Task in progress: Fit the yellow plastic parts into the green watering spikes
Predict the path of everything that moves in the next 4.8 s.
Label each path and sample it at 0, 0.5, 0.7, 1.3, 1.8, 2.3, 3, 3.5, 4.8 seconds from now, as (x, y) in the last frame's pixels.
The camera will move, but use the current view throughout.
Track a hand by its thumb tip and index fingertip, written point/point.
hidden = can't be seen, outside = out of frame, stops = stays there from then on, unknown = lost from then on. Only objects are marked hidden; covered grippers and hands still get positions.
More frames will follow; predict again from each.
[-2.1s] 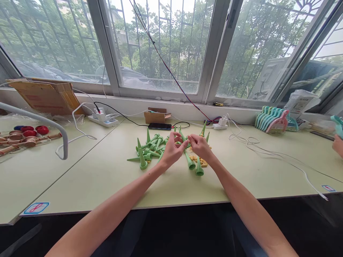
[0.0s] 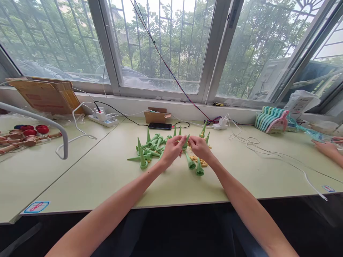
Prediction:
left hand: (187, 137)/(188, 143) (191, 140)/(186, 142) (191, 140)/(186, 141) (192, 140)/(187, 141) (192, 141)/(187, 141) (192, 141)/(187, 141) (192, 141)/(187, 141) (194, 145)/(189, 141) (191, 149)/(191, 137)

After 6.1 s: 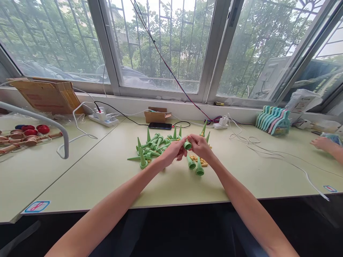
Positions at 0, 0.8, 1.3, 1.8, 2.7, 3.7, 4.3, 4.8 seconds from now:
green watering spike: (188, 145) (186, 138) (184, 135) (184, 136) (191, 144) (187, 140) (188, 138) (190, 135)
left hand: (187, 137)/(186, 152) (189, 143)/(181, 149) (187, 138)/(184, 140) (182, 133)/(180, 152) (189, 138)/(184, 148) (189, 141)/(186, 140) (188, 141)/(187, 134) (202, 173)/(202, 162)
right hand: (187, 137)/(192, 145) (188, 136)/(193, 146) (187, 135)/(190, 144) (188, 134)/(191, 143) (189, 135)/(194, 144) (190, 134)/(194, 143) (190, 132)/(193, 142) (195, 129)/(195, 139)

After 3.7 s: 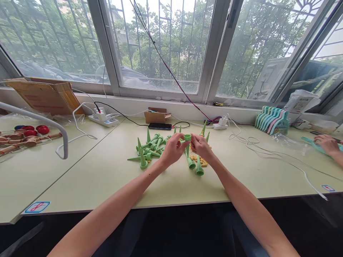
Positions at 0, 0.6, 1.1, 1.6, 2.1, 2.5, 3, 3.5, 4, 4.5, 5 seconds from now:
green watering spike: (187, 141) (187, 138) (189, 136) (189, 137) (191, 134) (185, 139) (184, 144) (183, 138) (184, 137) (182, 136) (182, 138)
green watering spike: (190, 162) (190, 162) (192, 165) (190, 163) (188, 160) (186, 156) stops
green watering spike: (199, 168) (199, 168) (198, 167) (194, 161) (192, 157) stops
left hand: (189, 141)/(186, 140) (188, 142)/(187, 134) (202, 173)/(201, 162) (196, 165)/(196, 160) (195, 152)/(190, 156) (184, 137)/(188, 150) (186, 138)/(182, 146) (187, 140)/(183, 143) (187, 141)/(185, 141) (185, 137)/(184, 138) (181, 133)/(179, 141)
right hand: (190, 134)/(194, 144) (190, 132)/(193, 142) (195, 130)/(195, 140) (194, 131)/(195, 141) (198, 130)/(197, 139) (190, 135)/(193, 144) (187, 137)/(192, 145) stops

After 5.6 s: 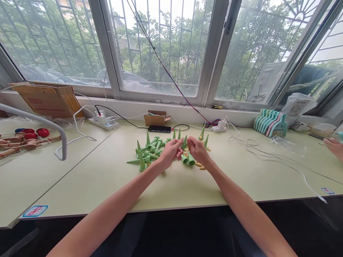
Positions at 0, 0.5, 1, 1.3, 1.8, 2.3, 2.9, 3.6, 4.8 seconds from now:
left hand: (185, 138)/(181, 144) (189, 143)/(183, 141) (190, 148)/(192, 147) (189, 147)/(192, 143) (187, 138)/(188, 149) (187, 141)/(187, 146) (186, 142)/(186, 145) (188, 148)/(184, 151) (191, 147)/(185, 152)
right hand: (188, 139)/(192, 147) (188, 138)/(193, 147) (188, 137)/(195, 146) (189, 136)/(193, 145) (192, 134)/(195, 144) (189, 138)/(192, 146) (188, 138)/(192, 146) stops

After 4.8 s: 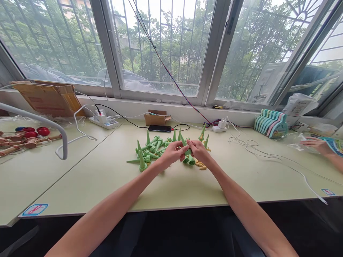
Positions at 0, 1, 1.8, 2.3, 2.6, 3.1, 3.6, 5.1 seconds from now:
left hand: (192, 146)/(185, 151) (189, 149)/(184, 152) (190, 145)/(183, 150) (190, 145)/(185, 151) (188, 148)/(183, 152) (187, 147)/(183, 151) (187, 142)/(184, 140) (187, 149)/(188, 144)

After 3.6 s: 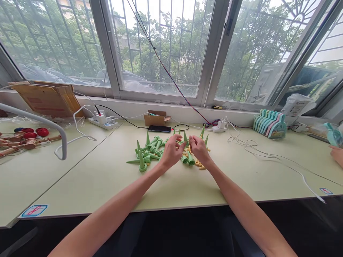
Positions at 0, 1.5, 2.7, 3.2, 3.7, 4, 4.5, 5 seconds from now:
right hand: (189, 136)/(194, 145) (186, 140)/(192, 147) (187, 138)/(191, 146) (188, 138)/(191, 145) (186, 139)/(192, 147) stops

